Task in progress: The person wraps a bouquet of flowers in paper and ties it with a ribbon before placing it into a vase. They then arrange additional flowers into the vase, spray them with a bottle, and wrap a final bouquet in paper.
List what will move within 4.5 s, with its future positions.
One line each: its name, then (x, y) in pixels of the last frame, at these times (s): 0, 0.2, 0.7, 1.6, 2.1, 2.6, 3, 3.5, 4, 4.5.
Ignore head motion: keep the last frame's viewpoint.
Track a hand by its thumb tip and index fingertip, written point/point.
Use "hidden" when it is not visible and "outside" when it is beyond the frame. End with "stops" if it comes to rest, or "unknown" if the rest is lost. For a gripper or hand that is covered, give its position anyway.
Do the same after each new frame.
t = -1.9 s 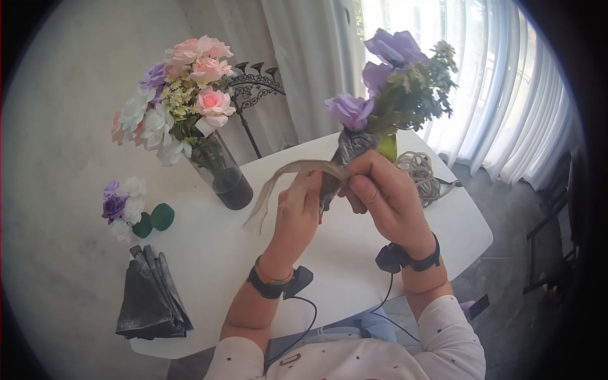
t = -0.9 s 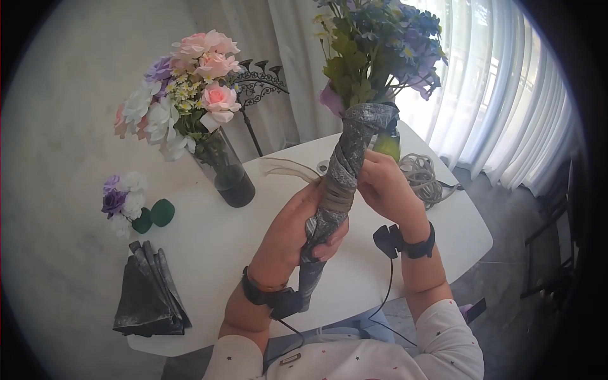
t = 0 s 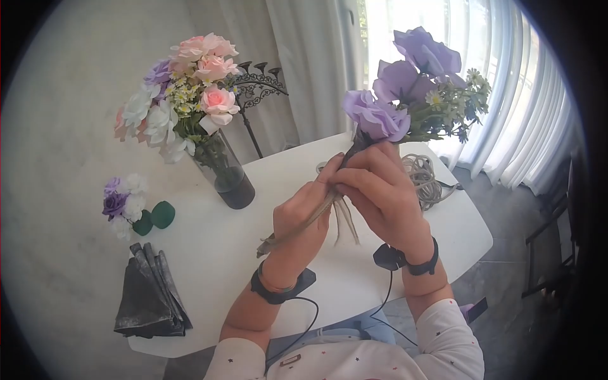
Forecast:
purple flower bouquet wrapped in dark gray paper: (382, 131) (381, 132) (276, 101) (377, 134) (350, 123) (319, 168) (334, 204) (337, 204) stops
beige sheer ribbon piece: (328, 199) (326, 195) (290, 161) (320, 177) (310, 180) (306, 201) (329, 218) (335, 223) (344, 221) (341, 221)
left hand: (330, 191)/(335, 163) (327, 193)/(334, 167) (267, 158)/(296, 161) (327, 178)/(349, 180) (329, 179)/(335, 166) (312, 197)/(318, 188) (327, 223)/(329, 223) (332, 215)/(340, 199) (343, 214)/(341, 197) (334, 218)/(336, 218)
right hand: (344, 192)/(339, 176) (340, 192)/(335, 175) (353, 186)/(346, 184) (342, 174)/(340, 170) (346, 193)/(339, 172) (325, 195)/(322, 190) (338, 225)/(338, 224) (341, 230)/(337, 225) (341, 232)/(339, 230) (348, 221)/(344, 219)

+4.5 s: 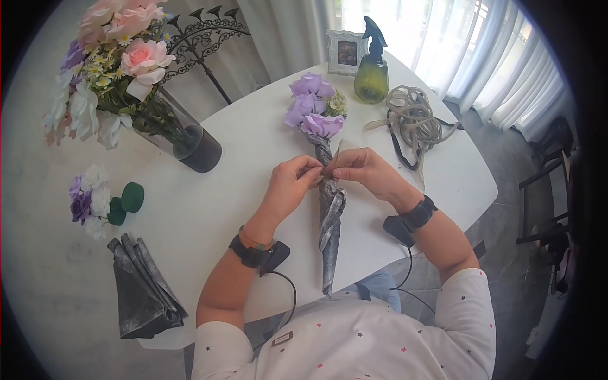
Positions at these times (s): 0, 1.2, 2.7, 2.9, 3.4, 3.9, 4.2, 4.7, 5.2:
purple flower bouquet wrapped in dark gray paper: (322, 152) (321, 155) (327, 165) (325, 166) (321, 161) stops
beige sheer ribbon piece: (327, 173) (335, 175) (342, 180) (341, 184) (334, 186) (333, 180) (331, 188) (334, 196) (334, 188)
left hand: (317, 170)/(319, 169) (334, 177)/(327, 173) (329, 189)/(329, 197) (325, 187)/(329, 191) (312, 169)/(315, 175) (333, 185)/(324, 182) (326, 185)/(321, 187) (329, 193)/(329, 182) (331, 190)/(328, 183)
right hand: (335, 174)/(330, 172) (336, 174)/(339, 180) (347, 163)/(339, 163) (347, 171)/(335, 170) (341, 185)/(336, 187) (334, 187)/(336, 182) (339, 187)/(338, 185) (341, 192)/(333, 191) (340, 191)/(333, 179)

